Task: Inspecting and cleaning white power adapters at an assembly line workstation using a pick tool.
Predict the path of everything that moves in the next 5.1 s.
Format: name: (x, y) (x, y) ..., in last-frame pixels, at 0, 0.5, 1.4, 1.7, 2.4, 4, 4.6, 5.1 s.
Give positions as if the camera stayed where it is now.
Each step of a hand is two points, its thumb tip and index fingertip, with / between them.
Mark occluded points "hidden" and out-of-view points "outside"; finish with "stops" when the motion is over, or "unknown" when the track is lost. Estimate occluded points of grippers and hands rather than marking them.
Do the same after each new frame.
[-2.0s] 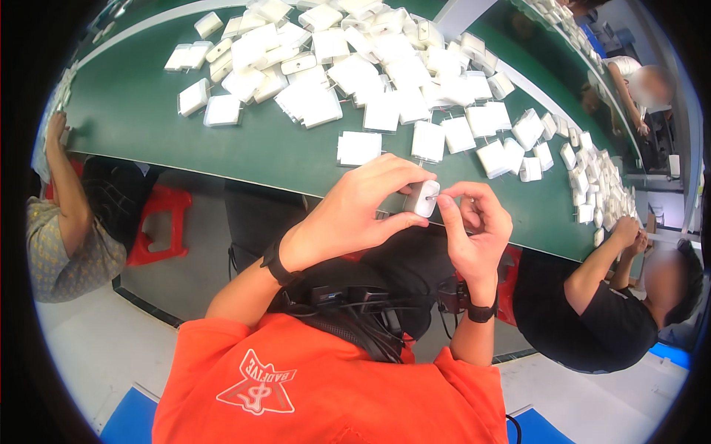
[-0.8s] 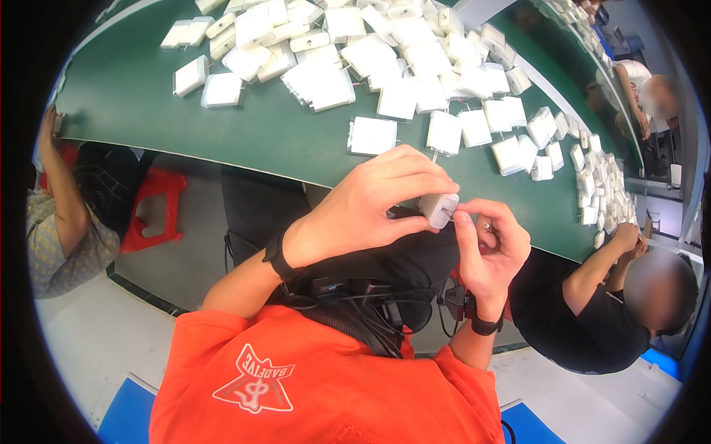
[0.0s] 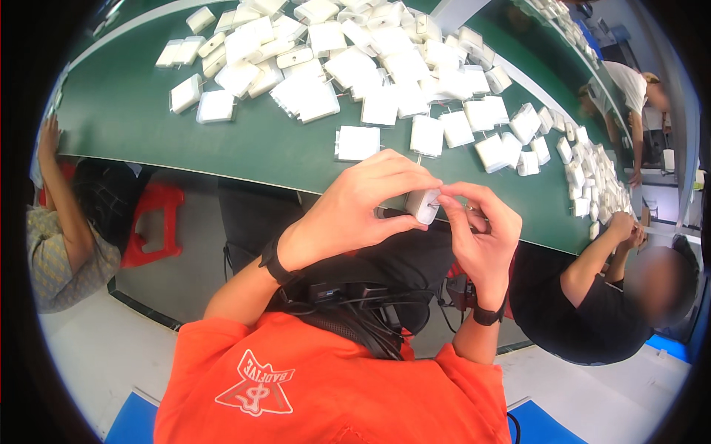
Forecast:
white power adapter: (423, 204) (433, 197) (429, 194) (421, 194) (422, 198) (420, 203) (409, 156) (405, 159)
thin metal pick tool: (460, 206) hidden hidden (453, 195) (486, 189) hidden hidden (513, 204)
left hand: (418, 225)/(435, 187) (425, 212)/(440, 178) (420, 216)/(431, 174) (415, 217)/(427, 174) (417, 223)/(437, 180) (415, 227)/(433, 187) (399, 189)/(433, 163) (375, 247)/(392, 239)
right hand: (447, 197)/(449, 187) (443, 201)/(447, 193) (435, 182)/(431, 178) (438, 188)/(436, 180) (464, 182)/(459, 176) unknown

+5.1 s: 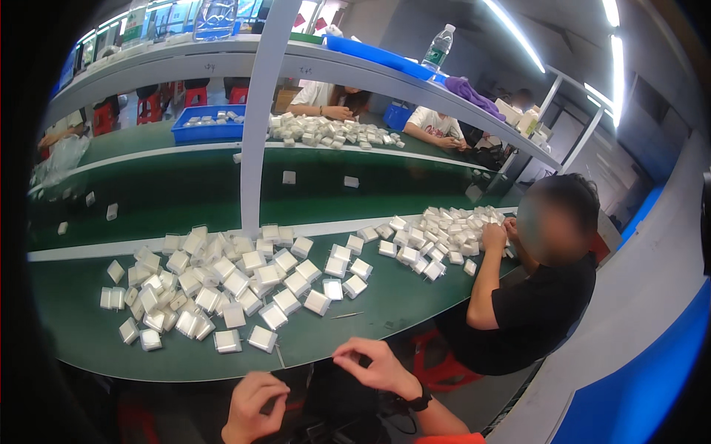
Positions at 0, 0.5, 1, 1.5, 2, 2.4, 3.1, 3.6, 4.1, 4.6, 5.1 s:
thin metal pick tool: (347, 315) (347, 315) hidden hidden hidden hidden hidden hidden hidden (336, 414) hidden
left hand: (284, 399)/(286, 389) (292, 439)/(293, 428) (290, 443)/(288, 433) outside/(276, 432) (274, 424)/(270, 412) outside/(320, 433) outside/(318, 442) outside outside/(311, 441) outside outside/(315, 432)
right hand: (337, 361)/(336, 355) (321, 439)/(317, 427) (324, 440)/(315, 423) (326, 433)/(321, 422) (438, 316)/(440, 280) (351, 393)/(349, 386) (280, 369)/(278, 373) (236, 336)/(232, 337) (256, 346)/(252, 347) (347, 409)/(342, 407) (380, 301)/(384, 292)

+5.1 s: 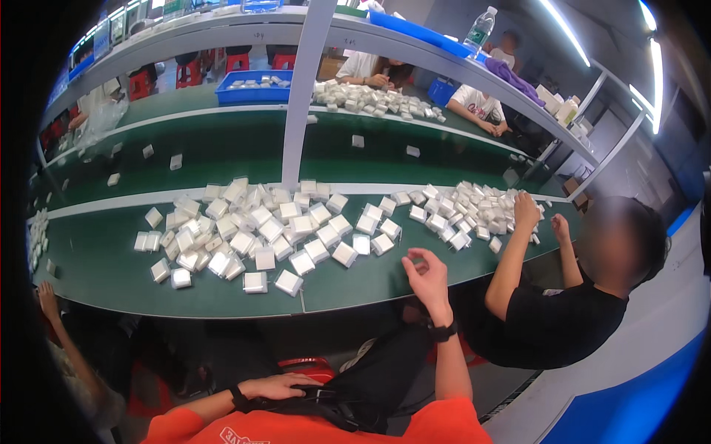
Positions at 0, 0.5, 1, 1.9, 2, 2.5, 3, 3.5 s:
thin metal pick tool: hidden hidden hidden (333, 381) (333, 379) (332, 372) (330, 360) hidden
left hand: (305, 395)/(322, 384) (308, 377)/(317, 367) (291, 372)/(302, 363) (273, 373)/(281, 367) (274, 371)/(282, 365) (277, 379)/(286, 374) (280, 371)/(289, 365) (317, 378)/(327, 375)
right hand: (406, 260)/(411, 253) (349, 395)/(346, 392) (340, 389)/(338, 384) (340, 384)/(338, 376) (341, 382)/(338, 374) (357, 359)/(355, 353) (331, 344)/(327, 336) (344, 407)/(344, 392)

